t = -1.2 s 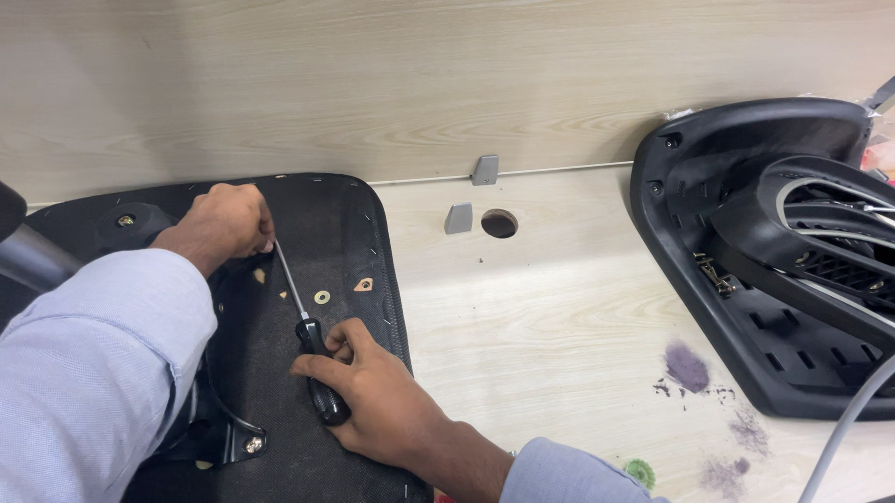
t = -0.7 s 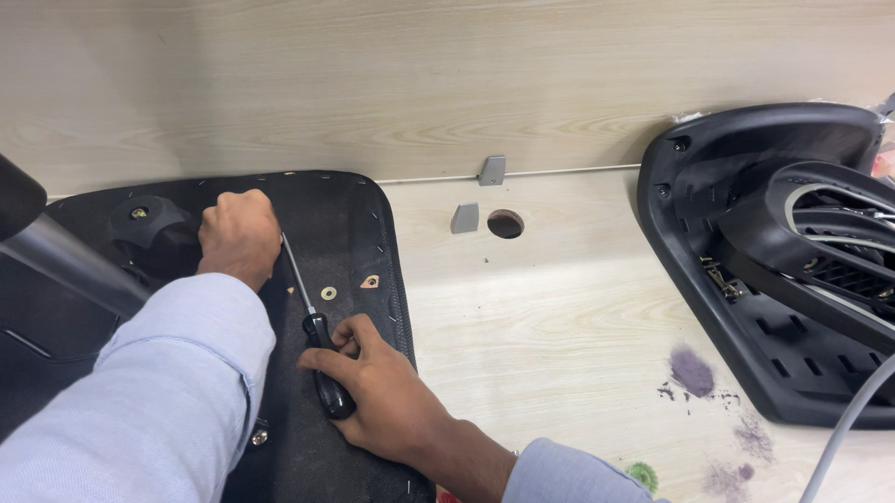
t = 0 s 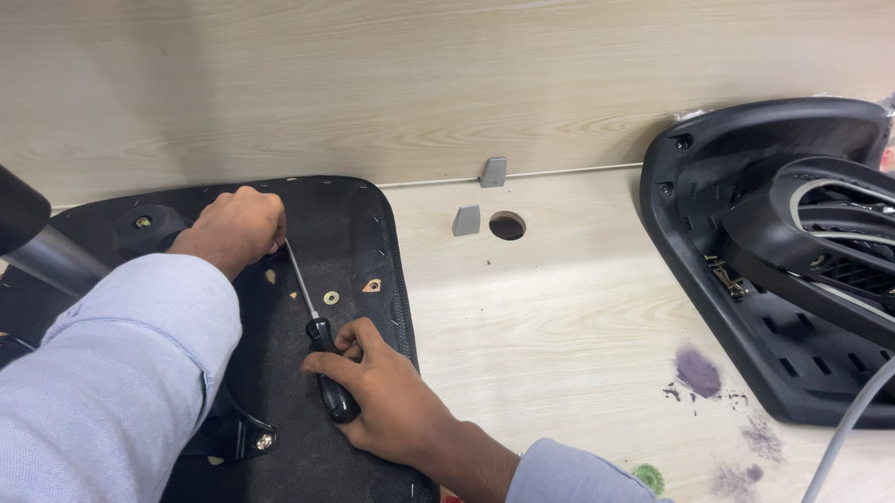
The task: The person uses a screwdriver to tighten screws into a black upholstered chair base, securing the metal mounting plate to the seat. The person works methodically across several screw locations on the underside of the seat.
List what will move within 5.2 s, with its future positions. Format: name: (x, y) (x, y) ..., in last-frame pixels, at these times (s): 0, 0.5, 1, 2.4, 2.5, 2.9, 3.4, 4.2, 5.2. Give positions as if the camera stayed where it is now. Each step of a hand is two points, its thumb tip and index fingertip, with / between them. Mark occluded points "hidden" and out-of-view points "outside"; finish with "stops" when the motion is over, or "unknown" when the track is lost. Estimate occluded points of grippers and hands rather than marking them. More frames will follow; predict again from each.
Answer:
left hand: (272, 246)/(276, 245) (262, 237)/(261, 225) (269, 243)/(269, 237) (271, 248)/(275, 249) (268, 247)/(274, 248) (268, 252)/(258, 240) (270, 250)/(282, 237) (270, 240)/(273, 243) (267, 265)/(261, 241)
right hand: (325, 421)/(305, 373) (326, 419)/(308, 368) (329, 418)/(307, 371) (332, 417)/(310, 371) (331, 416)/(310, 370) (331, 416)/(309, 370) (331, 417)/(309, 370) (333, 418)/(312, 367) (341, 408)/(314, 353)

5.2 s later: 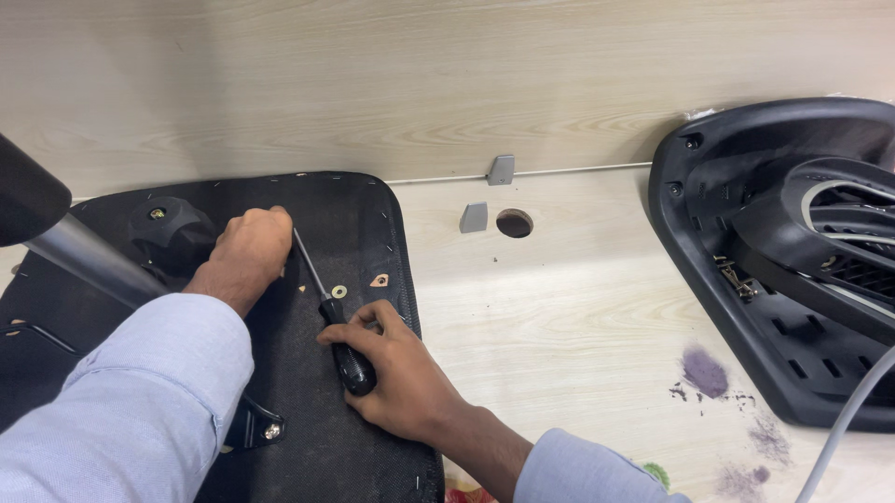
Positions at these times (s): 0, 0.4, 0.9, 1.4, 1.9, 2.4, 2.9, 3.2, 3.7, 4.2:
black-handled screwdriver: (333, 312) (333, 309) (354, 266) (351, 219) (345, 221) (325, 174) (310, 167) (313, 166) (305, 173) (290, 166)
left hand: (278, 256)/(272, 233) (274, 248)/(275, 242) (277, 257)/(271, 211) (275, 264)/(266, 213) (287, 261)/(258, 199) (295, 256)/(261, 201) (293, 249)/(256, 206) (296, 250)/(259, 198) (291, 253)/(258, 204) (293, 250)/(271, 227)
right hand: (349, 397)/(322, 342) (348, 393)/(324, 339) (344, 294)/(345, 261) (365, 239)/(365, 199) (357, 237)/(356, 196) (301, 136)/(335, 118) (296, 154)/(321, 96) (312, 155)/(310, 101) (297, 172)/(304, 96) (264, 166)/(273, 73)

